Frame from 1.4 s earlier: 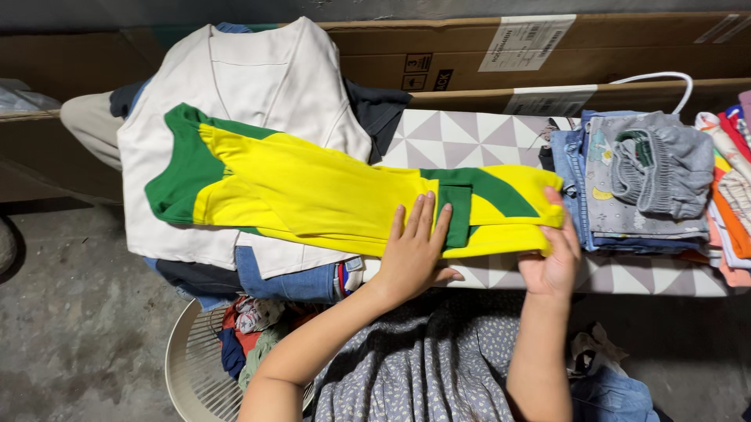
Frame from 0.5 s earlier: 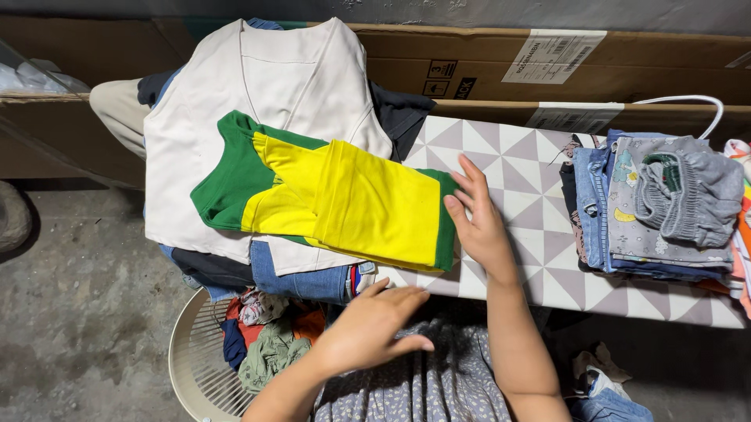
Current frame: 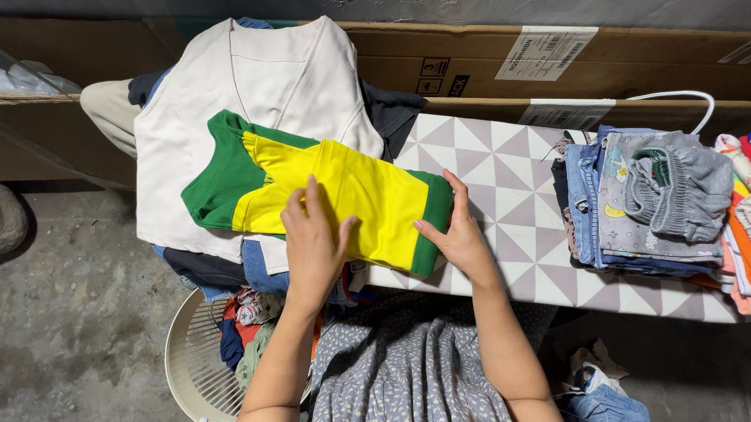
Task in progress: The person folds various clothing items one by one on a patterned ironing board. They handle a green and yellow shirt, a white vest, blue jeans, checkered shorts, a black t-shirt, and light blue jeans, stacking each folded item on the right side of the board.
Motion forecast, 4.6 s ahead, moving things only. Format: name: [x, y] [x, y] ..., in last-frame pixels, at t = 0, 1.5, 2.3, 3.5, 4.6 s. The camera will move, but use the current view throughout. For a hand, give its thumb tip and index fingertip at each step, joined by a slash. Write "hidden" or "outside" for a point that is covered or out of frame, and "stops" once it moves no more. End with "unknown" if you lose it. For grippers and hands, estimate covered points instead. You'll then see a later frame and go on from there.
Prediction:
green and yellow shirt: [334, 197] [388, 212] [504, 220] [430, 200] [436, 195]
left hand: [350, 221]/[310, 180] [457, 275]/[426, 205] [504, 307]/[494, 236] [409, 156]/[384, 155] [450, 243]/[433, 193]
right hand: [418, 222]/[445, 170] [554, 279]/[569, 254] [600, 255]/[624, 194] [464, 209]/[471, 171] [471, 214]/[468, 200]

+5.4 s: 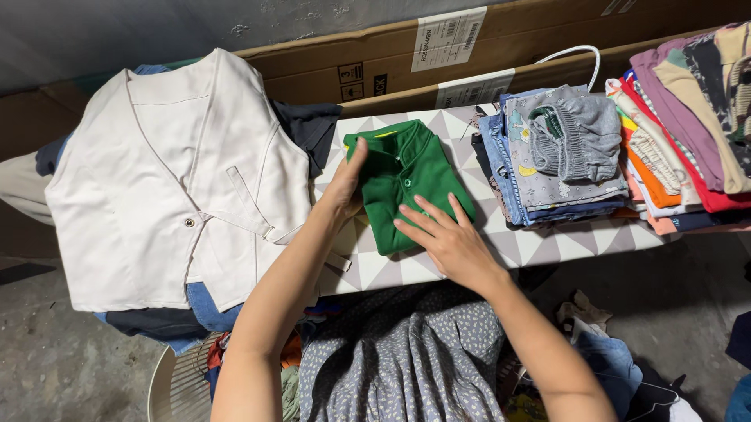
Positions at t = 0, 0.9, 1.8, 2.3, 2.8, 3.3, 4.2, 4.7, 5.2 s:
green and yellow shirt: [406, 182] [485, 199] [587, 163] [561, 142] [568, 141] stops
white vest: [178, 190] [178, 190] [178, 190] [178, 190] [178, 190] [178, 190] [189, 198] [189, 197] [242, 207]
left hand: [363, 143]/[387, 142] [453, 164]/[470, 159] [556, 109]/[526, 85] [543, 104]/[516, 84] [543, 104]/[512, 88] [463, 147]/[438, 117] [213, 215]/[174, 200] [218, 206]/[178, 188] [327, 209]/[340, 191]
right hand: [427, 242]/[400, 224] [538, 272]/[587, 234] [622, 217]/[656, 193] [549, 135]/[571, 96] [574, 144]/[598, 111] [480, 220]/[475, 207] [284, 194]/[300, 182] [278, 202]/[280, 190] [347, 229]/[343, 210]

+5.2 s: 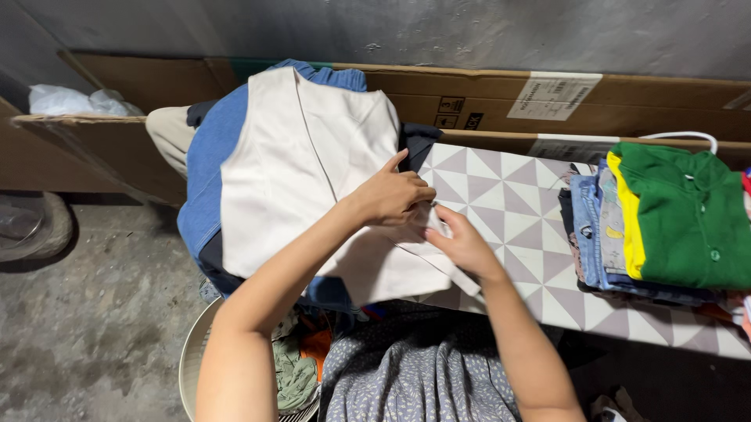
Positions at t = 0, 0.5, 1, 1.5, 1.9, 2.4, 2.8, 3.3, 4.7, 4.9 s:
white vest: [329, 188] [488, 253] [532, 242] [581, 56] [435, 185] [435, 193] [435, 174] [439, 200] [437, 192] [436, 193]
left hand: [413, 209]/[428, 196] [441, 171]/[432, 148] [479, 137]/[491, 110] unknown
right hand: [425, 232]/[424, 214] [603, 239]/[600, 218] [645, 204]/[645, 184] outside [519, 285]/[505, 267] [546, 281]/[531, 268] [528, 218]/[548, 194] [519, 255]/[525, 240] [474, 257]/[479, 230] [456, 282]/[470, 237]

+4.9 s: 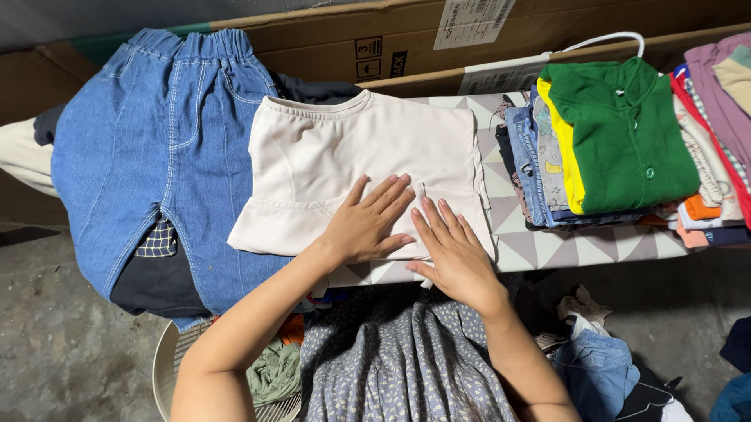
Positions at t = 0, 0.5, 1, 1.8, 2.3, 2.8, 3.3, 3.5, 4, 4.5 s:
white vest: [366, 173] [375, 173] [367, 194] [356, 208] [360, 207] [362, 209] [356, 210] [353, 214] [418, 196] [399, 201]
left hand: [408, 238]/[407, 185] [292, 129]/[275, 87] [251, 145]/[245, 133] [244, 148]/[198, 116] [376, 220]/[356, 167] [377, 223]/[355, 165] [399, 275]/[374, 205] [402, 273]/[369, 207] [454, 287]/[437, 235] [466, 296]/[446, 255]
right hand: [410, 263]/[415, 212] [457, 127]/[466, 93] [483, 175]/[487, 170] [446, 192]/[450, 165] [384, 199]/[389, 187] [460, 189]/[470, 185] [442, 226]/[450, 179] [454, 221]/[448, 183] [483, 194]/[484, 129] [469, 209]/[469, 186]

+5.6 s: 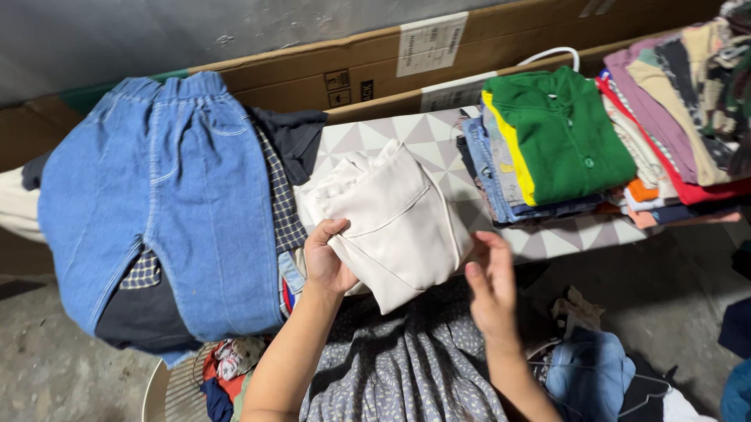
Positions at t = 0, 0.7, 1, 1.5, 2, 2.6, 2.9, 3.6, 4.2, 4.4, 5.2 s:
white vest: [387, 225] [590, 142] [570, 102] [575, 134] [581, 128] [565, 107] [562, 120] [582, 132] [562, 134] stops
blue jeans: [158, 205] [158, 205] [158, 205] [158, 205] [158, 205] [158, 205] [158, 205] [158, 205] [158, 205] [158, 205] [187, 215]
left hand: [341, 224]/[376, 203] [516, 111]/[556, 105] [535, 84]/[526, 80] [534, 141]/[507, 107] [549, 74]/[527, 79] [512, 77]/[483, 58] [508, 85]/[485, 63] [528, 86]/[507, 51] [268, 169]/[229, 142] [253, 189]/[214, 158] [210, 193]/[180, 174]
right hand: [465, 273]/[472, 235] [628, 224]/[702, 196] [606, 148]/[635, 121] [621, 198]/[638, 182] [624, 197]/[653, 177] [524, 149]/[547, 103] [564, 199]/[566, 142] [588, 211]/[578, 162] [362, 190]/[347, 174] [299, 175]/[290, 165] [288, 222]/[299, 223]

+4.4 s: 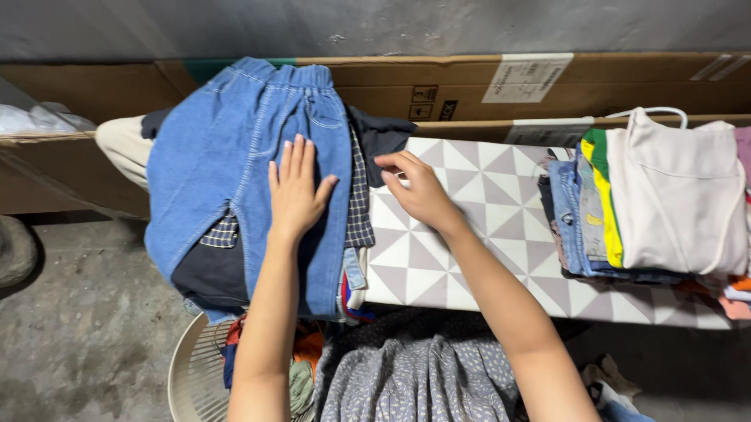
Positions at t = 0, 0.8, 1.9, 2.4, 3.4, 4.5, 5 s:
blue jeans: [244, 182] [263, 185] [424, 218] [406, 183] [319, 169] [332, 212] [343, 206]
left hand: [334, 177]/[308, 140] [300, 171]/[277, 148] [392, 182]/[408, 143] [397, 45]/outside [172, 176]/[78, 149] [171, 228]/[104, 195] [213, 178]/[213, 173]
right hand: [385, 175]/[378, 164] [365, 217]/[374, 220] [527, 128]/[551, 72] [399, 236]/[426, 194] [500, 195]/[493, 168] [505, 300]/[504, 280] [453, 156]/[452, 144]

